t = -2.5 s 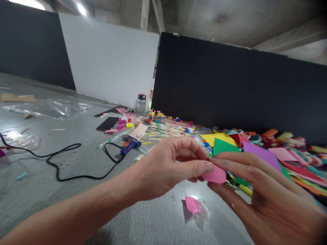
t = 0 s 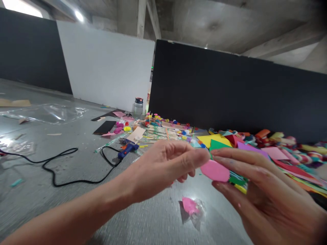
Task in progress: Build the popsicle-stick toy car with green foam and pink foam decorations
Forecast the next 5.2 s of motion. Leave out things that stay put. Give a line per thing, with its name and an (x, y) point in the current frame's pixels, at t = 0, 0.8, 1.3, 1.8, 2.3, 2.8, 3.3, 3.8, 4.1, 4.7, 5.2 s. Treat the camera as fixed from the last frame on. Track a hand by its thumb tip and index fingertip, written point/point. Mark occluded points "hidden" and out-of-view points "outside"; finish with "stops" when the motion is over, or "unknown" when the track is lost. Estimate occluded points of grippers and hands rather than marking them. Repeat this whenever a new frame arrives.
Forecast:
flat pink foam oval: (215, 171) (209, 167) (206, 170) (207, 176) (206, 170) (206, 170) (202, 176) (202, 178) (203, 174) (203, 172) (203, 170)
left hand: (213, 159)/(204, 175) (217, 171)/(210, 171) (212, 171)/(208, 174) (213, 168)/(208, 173) (211, 167)/(206, 173) (206, 167)/(203, 176) (205, 169)/(205, 178) (209, 172)/(204, 182) (204, 169)/(202, 180) (207, 170)/(203, 175) (207, 170)/(205, 173)
right hand: (216, 174)/(214, 165) (215, 171)/(213, 171) (211, 168)/(208, 164) (212, 168)/(209, 166) (212, 168)/(209, 167) (206, 169)/(206, 167) (207, 168)/(203, 169) (207, 169)/(204, 171) (210, 166)/(205, 162) (211, 165)/(209, 165) (212, 165)/(209, 166)

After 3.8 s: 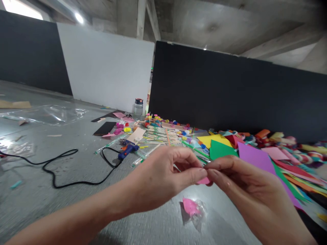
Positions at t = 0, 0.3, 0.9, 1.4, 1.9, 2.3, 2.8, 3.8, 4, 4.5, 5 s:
flat pink foam oval: (203, 179) (203, 174) (204, 173) (204, 171) (205, 174) (206, 174) (203, 164) (205, 167) (202, 170) (201, 167) (199, 168)
left hand: (210, 173)/(205, 183) (205, 169)/(203, 181) (207, 171)/(204, 175) (208, 171)/(206, 174) (206, 168)/(205, 176) (210, 169)/(208, 178) (213, 160)/(205, 168) (212, 166)/(202, 178) (209, 167)/(198, 178) (203, 162)/(198, 169) (203, 160)/(198, 165)
right hand: (207, 170)/(205, 172) (211, 167)/(206, 162) (211, 166)/(209, 166) (212, 165)/(210, 166) (214, 167)/(208, 163) (215, 166)/(209, 165) (217, 169)/(206, 156) (212, 165)/(206, 165) (212, 162)/(205, 158) (205, 159)/(203, 161) (202, 159)/(200, 160)

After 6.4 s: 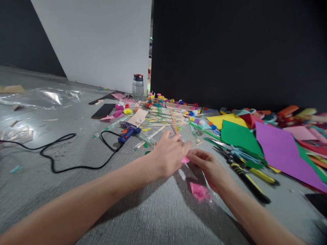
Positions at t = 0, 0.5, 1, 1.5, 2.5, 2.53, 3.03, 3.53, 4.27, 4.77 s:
left hand: (184, 161)/(188, 149) (183, 160)/(187, 152) (182, 160)/(186, 153) (184, 160)/(185, 157) (183, 158)/(180, 158) (183, 158)/(180, 158) (182, 159)/(180, 159) (184, 160)/(178, 160) stops
right hand: (185, 153)/(187, 160) (185, 154)/(188, 160) (184, 154)/(186, 161) (183, 157)/(185, 160) (186, 162)/(183, 161) (185, 162)/(183, 161) (186, 159)/(183, 159) (186, 162)/(183, 161) (187, 163)/(183, 163) (191, 159)/(184, 157)

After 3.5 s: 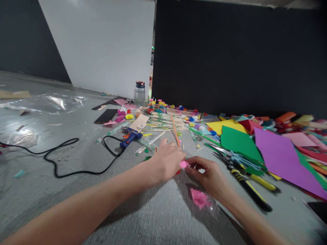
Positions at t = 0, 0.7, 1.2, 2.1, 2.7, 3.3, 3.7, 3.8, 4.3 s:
left hand: (184, 166)/(179, 166) (184, 165)/(179, 167) (182, 164)/(178, 166) (181, 153)/(180, 148) (180, 168)/(179, 162) (180, 164)/(179, 163) (179, 162)/(179, 163) (179, 162)/(179, 163) (180, 168)/(179, 163)
right hand: (187, 168)/(184, 167) (188, 168)/(184, 168) (191, 165)/(185, 163) (188, 167)/(179, 168) (185, 169)/(176, 168) (185, 169)/(174, 166) (185, 169)/(177, 162) (185, 169)/(177, 162) (187, 169)/(177, 167)

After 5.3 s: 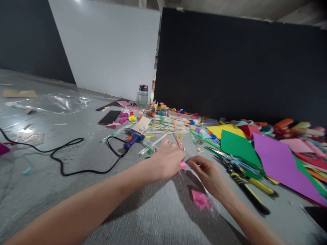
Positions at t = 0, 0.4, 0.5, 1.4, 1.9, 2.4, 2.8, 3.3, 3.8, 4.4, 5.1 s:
flat pink foam oval: (183, 165) (183, 166) (182, 166) (180, 172) (171, 193) (167, 197) (165, 198) (166, 197) (165, 197) (162, 197) (161, 196)
left hand: (184, 165)/(179, 165) (184, 166)/(180, 163) (184, 168)/(182, 161) (164, 157)/(168, 145) (154, 209)/(153, 209) (166, 231)/(165, 212) outside/(160, 200) outside/(162, 199) outside/(161, 197) outside/(159, 195) (163, 239)/(156, 193)

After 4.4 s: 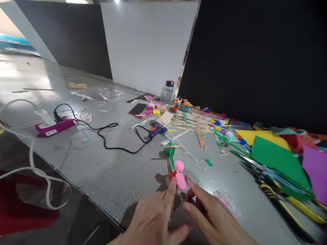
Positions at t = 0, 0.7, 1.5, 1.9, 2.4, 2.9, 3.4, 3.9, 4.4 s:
flat pink foam oval: (181, 181) (180, 180) (180, 181) (180, 181) (187, 183) (202, 168) stops
popsicle-stick toy car: (172, 163) (172, 163) (172, 163) (172, 163) (175, 165) (180, 161) stops
left hand: (180, 223)/(178, 179) (178, 215)/(175, 177) (171, 200)/(172, 171) (157, 165)/(164, 139) (167, 160)/(176, 143) (170, 162)/(174, 146) stops
right hand: (186, 201)/(177, 183) (186, 200)/(179, 176) (188, 194)/(185, 184) (190, 192)/(190, 189) (198, 189)/(196, 184) (214, 178)/(208, 174) (205, 169)/(203, 163) (204, 167)/(202, 168) (204, 170)/(201, 163)

